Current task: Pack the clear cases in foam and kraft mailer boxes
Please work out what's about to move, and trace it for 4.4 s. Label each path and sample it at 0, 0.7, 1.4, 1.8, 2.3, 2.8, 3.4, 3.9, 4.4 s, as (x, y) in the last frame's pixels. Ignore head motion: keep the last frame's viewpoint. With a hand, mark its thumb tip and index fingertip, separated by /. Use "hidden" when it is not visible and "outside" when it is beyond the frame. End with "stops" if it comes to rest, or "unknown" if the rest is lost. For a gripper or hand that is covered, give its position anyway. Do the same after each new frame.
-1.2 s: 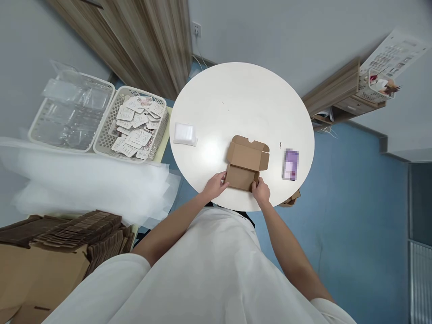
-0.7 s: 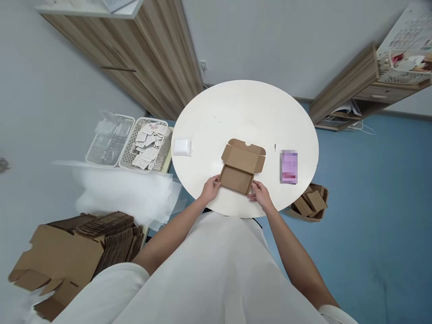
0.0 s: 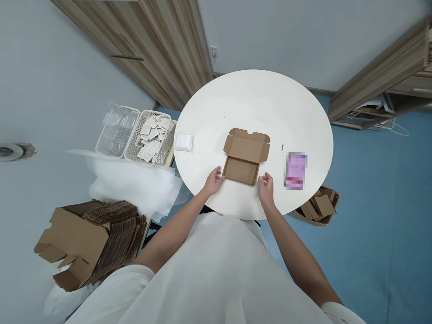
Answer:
white foam-wrapped case: (184, 142) (187, 142) (193, 147) (203, 156) (240, 166) (241, 171) stops
left hand: (224, 176)/(220, 166) (181, 144)/(176, 139) (183, 148)/(184, 142) (191, 158)/(193, 153) (230, 169)/(231, 161) (231, 176)/(234, 175) (222, 179)/(227, 175) (212, 148)/(217, 154) unknown
right hand: (263, 178)/(266, 173) (195, 153)/(195, 155) (189, 149)/(193, 150) (202, 163)/(208, 160) (245, 178)/(248, 168) (246, 182)/(248, 175) (245, 187)/(249, 179) (266, 154)/(260, 154) (264, 153)/(251, 153)

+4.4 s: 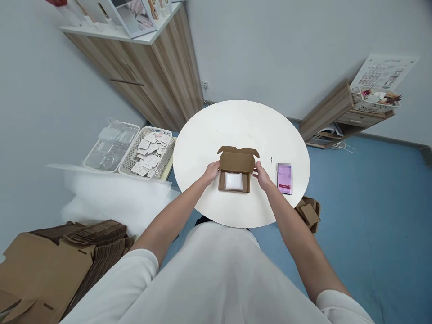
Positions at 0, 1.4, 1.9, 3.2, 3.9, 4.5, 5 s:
kraft mailer box: (236, 168) (233, 190) (234, 190) (236, 183) (235, 185) (230, 195) (236, 196)
right hand: (260, 162)/(248, 163) (248, 197)/(251, 191) (248, 212)/(252, 194) (256, 182)/(251, 184) (253, 192)/(252, 182) (243, 212)/(247, 200) (249, 207)/(253, 201)

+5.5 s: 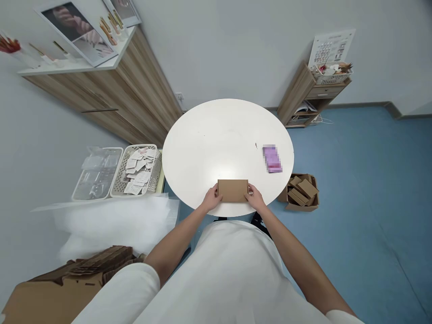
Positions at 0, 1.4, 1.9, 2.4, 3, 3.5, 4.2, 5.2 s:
kraft mailer box: (233, 191) (312, 173) stops
card of press-on nails: hidden hidden hidden hidden hidden (135, 179) (144, 179) (136, 177)
left hand: (223, 196)/(223, 185) (300, 186)/(295, 180) (213, 196)/(212, 191) (176, 212)/(174, 208) (143, 204)/(142, 201) (136, 184)/(134, 181) (142, 184)/(142, 180) (132, 179)/(135, 178)
right hand: (246, 194)/(247, 184) (324, 195)/(322, 189) (239, 190)/(236, 187) (187, 203)/(187, 200) (163, 193)/(161, 191) (145, 181)/(142, 179) (149, 181)/(150, 175) (139, 178)/(144, 181)

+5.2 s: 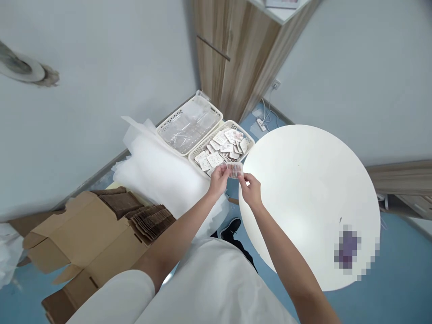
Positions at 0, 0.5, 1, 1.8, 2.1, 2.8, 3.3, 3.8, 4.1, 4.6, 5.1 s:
card of press-on nails: (234, 170) (294, 235) (316, 265) (299, 247) (301, 251) (300, 243) (290, 238) (272, 212) (259, 196) (248, 190) (250, 186)
left hand: (230, 170)/(229, 167) (295, 240)/(290, 235) (322, 269)/(314, 259) (302, 242)/(298, 230) (305, 250)/(302, 241) (302, 244)/(296, 234) (290, 237)/(285, 230) (269, 217)/(268, 203) (255, 199)/(256, 188) (246, 193)/(245, 184) (247, 190)/(248, 180)
right hand: (240, 177)/(237, 179) (309, 255)/(300, 245) (343, 284)/(334, 268) (319, 266)/(315, 260) (322, 261)/(318, 252) (312, 263)/(320, 240) (304, 256)/(304, 234) (281, 226)/(283, 210) (266, 209)/(268, 195) (251, 199)/(256, 189) (252, 197)/(258, 188)

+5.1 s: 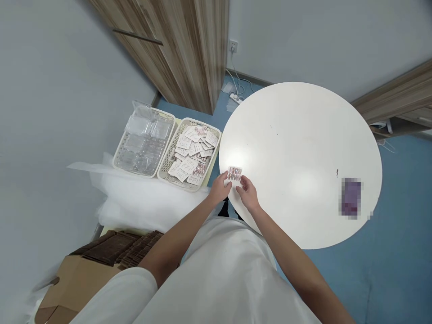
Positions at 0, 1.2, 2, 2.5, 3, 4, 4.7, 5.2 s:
clear plastic hinged case: (138, 125) (138, 125) (138, 125) (138, 125) (136, 128) (137, 175) (257, 261) (326, 253)
left hand: (231, 183)/(229, 171) (238, 221)/(232, 209) (160, 271)/(157, 246) (129, 186)/(127, 175) (135, 137)/(125, 131) (127, 183)/(117, 173) (247, 269)/(242, 250) (326, 258)/(318, 242)
right hand: (238, 188)/(242, 176) (254, 220)/(251, 207) (189, 235)/(185, 221) (154, 162)/(154, 154) (145, 132)/(141, 121) (144, 177)/(152, 163) (275, 278)/(276, 257) (349, 264)/(340, 246)

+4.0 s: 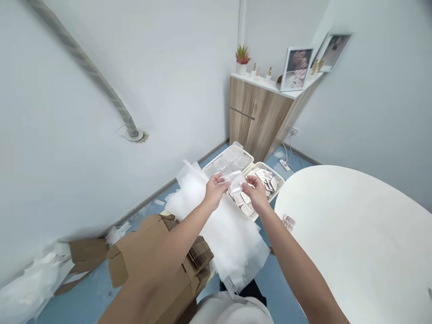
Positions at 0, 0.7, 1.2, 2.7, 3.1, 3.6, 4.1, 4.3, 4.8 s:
clear plastic hinged case: (235, 182) (328, 322) outside outside outside outside outside outside outside
left hand: (230, 183)/(222, 175) (318, 320)/(306, 297) outside outside/(393, 322) outside/(393, 319) outside/(399, 323) outside/(407, 317) outside/(418, 319) outside
right hand: (243, 184)/(247, 178) outside outside outside outside outside outside outside outside

